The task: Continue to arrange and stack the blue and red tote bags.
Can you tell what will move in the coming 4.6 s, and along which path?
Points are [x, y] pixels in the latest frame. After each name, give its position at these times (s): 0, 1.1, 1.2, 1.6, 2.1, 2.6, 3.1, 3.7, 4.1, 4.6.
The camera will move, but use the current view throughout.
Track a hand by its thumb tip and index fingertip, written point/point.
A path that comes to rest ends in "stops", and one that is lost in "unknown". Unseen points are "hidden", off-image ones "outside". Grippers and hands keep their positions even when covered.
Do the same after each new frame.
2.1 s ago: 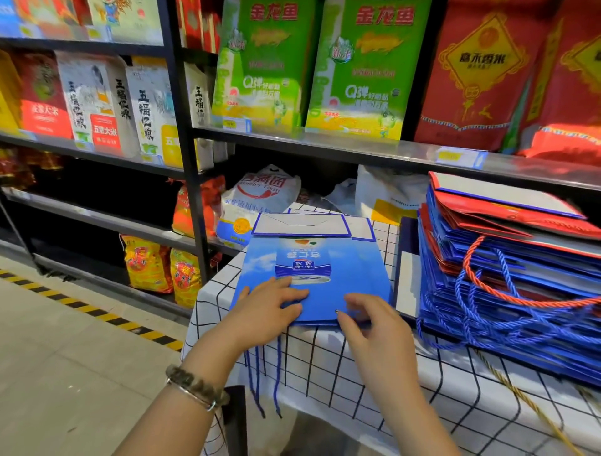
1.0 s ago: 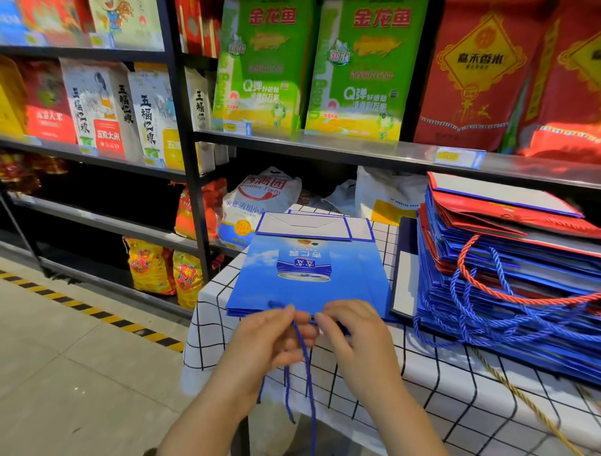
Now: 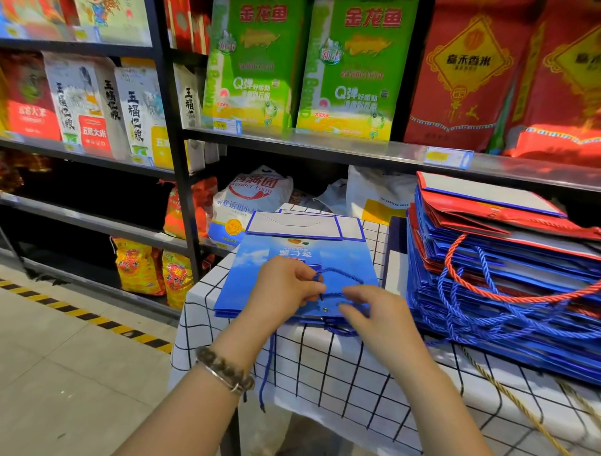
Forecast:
light blue almond drink tote bag: [286, 259] [291, 262] [292, 262] [291, 265] [292, 266] [297, 260] [295, 209] [283, 62] outside [561, 182]
left hand: [322, 286]/[321, 289] [327, 309]/[317, 322] [319, 306]/[314, 316] [326, 303]/[323, 317] [334, 311]/[325, 322] [306, 277]/[303, 293] [263, 242]/[245, 199] [196, 69]/[199, 74] [373, 86]/[373, 36] [468, 182]/[462, 175]
right hand: [340, 300]/[338, 285] [346, 339]/[345, 330] [337, 317]/[342, 321] [325, 321]/[326, 333] [325, 332]/[333, 347] [318, 338]/[324, 320] [369, 236]/[364, 229] [337, 192]/[368, 149] [563, 80]/outside [597, 204]/outside

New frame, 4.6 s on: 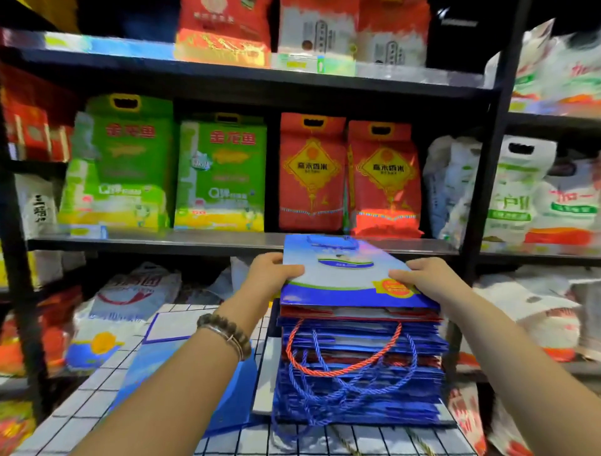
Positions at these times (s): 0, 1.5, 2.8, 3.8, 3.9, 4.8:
light blue almond drink tote bag: [349, 269] [329, 276] [323, 286] stops
light blue almond drink tote bag: [169, 362] [169, 362] [151, 409] [124, 432] [123, 433] [139, 432]
left hand: [302, 271]/[300, 264] [310, 256]/[312, 260] outside outside outside outside/[184, 445]
right hand: [385, 275]/[398, 286] [338, 277]/[353, 288] outside/[164, 447] [191, 401]/[176, 428] [191, 390]/[175, 414] outside

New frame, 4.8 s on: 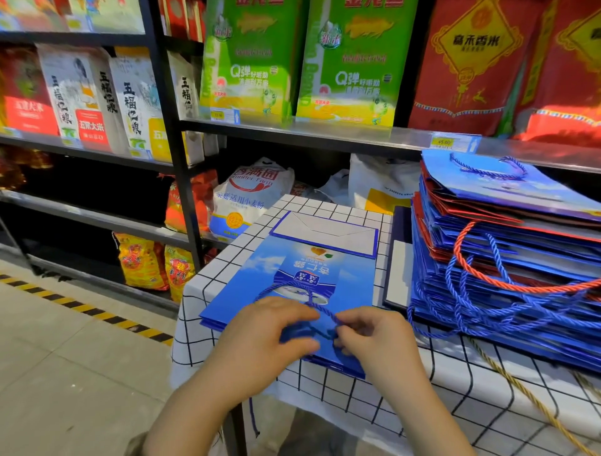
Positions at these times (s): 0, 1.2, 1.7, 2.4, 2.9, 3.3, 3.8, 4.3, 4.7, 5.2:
light blue almond drink tote bag: [306, 282] [305, 280] [306, 281] [309, 279] [304, 267] [275, 173] [300, 263] [302, 266] [300, 266] [309, 264]
left hand: [328, 337]/[328, 307] [307, 346]/[289, 337] [323, 331]/[321, 349] [292, 287]/[286, 309] [299, 294]/[313, 262] [229, 222]/[237, 207] [313, 303]/[331, 313] [293, 350]/[283, 350] [330, 322]/[324, 335] [281, 246]/[295, 268]
right hand: [333, 328]/[326, 321] [317, 338]/[302, 322] [329, 321]/[312, 309] [331, 342]/[331, 345] [350, 313]/[338, 295] [269, 321]/[281, 275] [338, 281]/[349, 309] [360, 264]/[352, 261] [345, 263]/[335, 261] [291, 292]/[287, 309]

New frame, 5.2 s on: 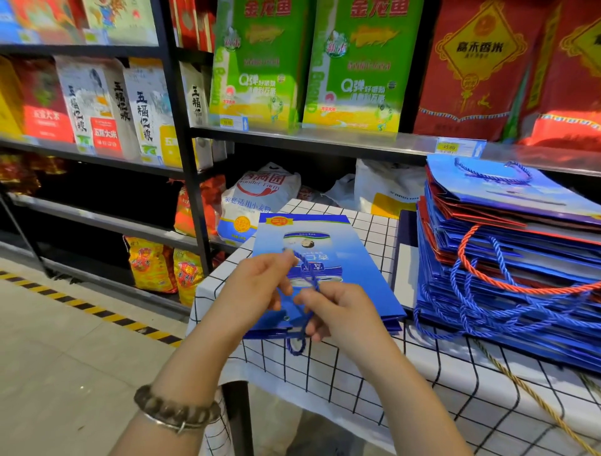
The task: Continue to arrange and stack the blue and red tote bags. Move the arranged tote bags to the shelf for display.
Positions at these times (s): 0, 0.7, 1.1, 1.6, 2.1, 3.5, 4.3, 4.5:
light blue almond drink tote bag: [317, 266] [313, 268] [314, 265] [314, 263] [318, 266] [273, 140] [500, 114] [526, 133]
left hand: [290, 249]/[303, 269] [285, 301]/[282, 294] [291, 309]/[298, 279] [287, 303]/[294, 278] [286, 284]/[289, 274] [216, 147]/[209, 141] [437, 124]/[424, 108] [458, 137]/[444, 118]
right hand: [299, 293]/[296, 309] [301, 318]/[294, 295] [310, 310]/[322, 311] [302, 319]/[303, 339] [313, 331]/[323, 353] [327, 215]/[335, 200] [556, 121]/[558, 95] [580, 142]/[583, 112]

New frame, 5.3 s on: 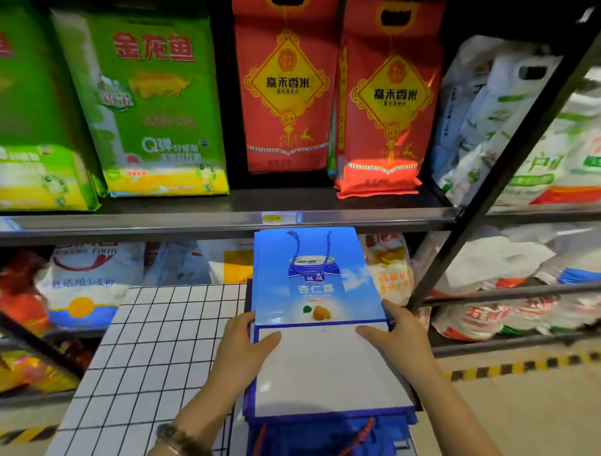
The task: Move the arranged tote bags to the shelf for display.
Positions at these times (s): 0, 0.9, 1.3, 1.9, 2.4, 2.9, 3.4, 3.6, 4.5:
stack of blue and red tote bags: [329, 434] [329, 434] [329, 434] [337, 418] [333, 424] [328, 428] [328, 430] [329, 428] [373, 333]
left hand: [281, 330]/[273, 314] [314, 316]/[296, 308] [302, 313]/[297, 300] [277, 318]/[264, 325] [275, 323]/[261, 327] [271, 321]/[274, 332] [271, 321]/[275, 333] [273, 317]/[277, 330] [272, 320]/[274, 341]
right hand: [357, 326]/[365, 302] [313, 315]/[323, 288] [316, 314]/[325, 293] [348, 313]/[365, 311] [345, 315]/[350, 322] [343, 310]/[356, 331] [346, 313]/[352, 331] stops

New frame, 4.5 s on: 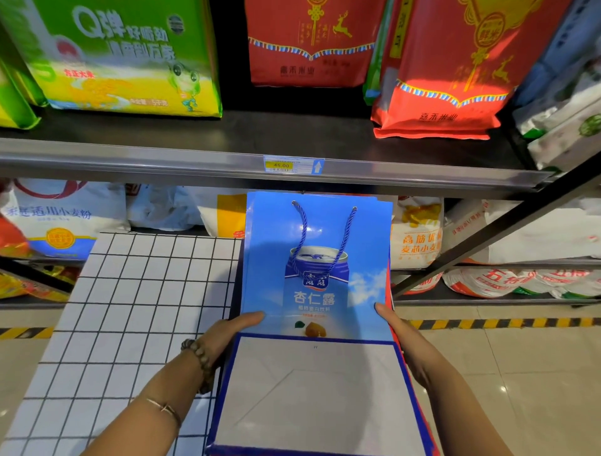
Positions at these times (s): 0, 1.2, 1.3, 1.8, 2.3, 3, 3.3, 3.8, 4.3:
light blue almond drink tote bag: [316, 315] [282, 335] [260, 342] outside outside hidden hidden hidden outside
stack of blue and red tote bags: [397, 343] [377, 290] [354, 286] [63, 338] outside hidden hidden hidden outside
left hand: [268, 318]/[270, 326] [209, 361]/[211, 345] [182, 384]/[185, 360] outside unknown
right hand: [368, 307]/[365, 321] [359, 298]/[366, 312] [338, 295]/[343, 312] [104, 341]/[129, 363] outside unknown

